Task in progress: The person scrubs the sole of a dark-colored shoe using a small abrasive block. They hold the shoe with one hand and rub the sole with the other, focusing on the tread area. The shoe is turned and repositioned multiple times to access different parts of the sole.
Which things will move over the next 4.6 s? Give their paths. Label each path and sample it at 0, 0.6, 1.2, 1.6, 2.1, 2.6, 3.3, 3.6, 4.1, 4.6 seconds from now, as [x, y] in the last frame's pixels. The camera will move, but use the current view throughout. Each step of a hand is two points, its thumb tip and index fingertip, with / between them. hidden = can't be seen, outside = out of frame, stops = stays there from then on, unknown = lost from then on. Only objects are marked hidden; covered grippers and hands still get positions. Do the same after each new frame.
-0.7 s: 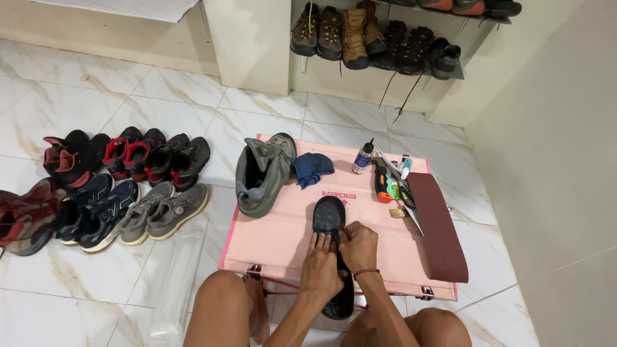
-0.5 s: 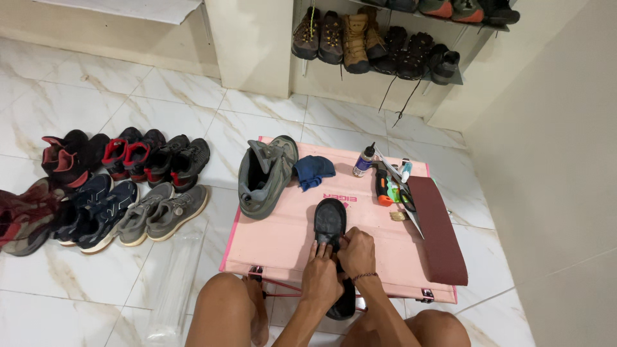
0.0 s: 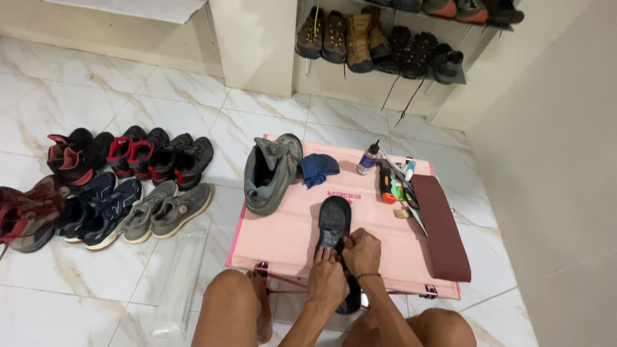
black shoe sole: [336, 254] [335, 255] [335, 255] [335, 257] [336, 255] [334, 252] [335, 255] [338, 257] [334, 256] [332, 234]
small sandpaper piece: hidden [346, 230] [344, 222] [345, 224] [361, 243] [382, 227] [378, 228] hidden hidden hidden
blue cloth: [318, 168] [318, 168] [318, 168] [318, 168] [318, 168] [318, 168] [318, 168] [318, 168] [318, 169] [336, 178]
left hand: [344, 274]/[338, 258] [346, 274]/[338, 259] [348, 276]/[338, 261] [347, 278]/[338, 259] [346, 276]/[339, 257] [357, 259]/[344, 232] [331, 245]/[324, 228] [338, 267]/[342, 259] [345, 307]/[340, 305] [321, 301]/[335, 289]
right hand: [347, 237]/[350, 243] [345, 228]/[349, 234] [346, 223]/[351, 229] [346, 222]/[352, 229] [359, 242]/[363, 253] [384, 219]/[390, 229] [379, 221]/[382, 223] [366, 208]/[383, 198] [337, 171]/[332, 159] [334, 180]/[337, 175]

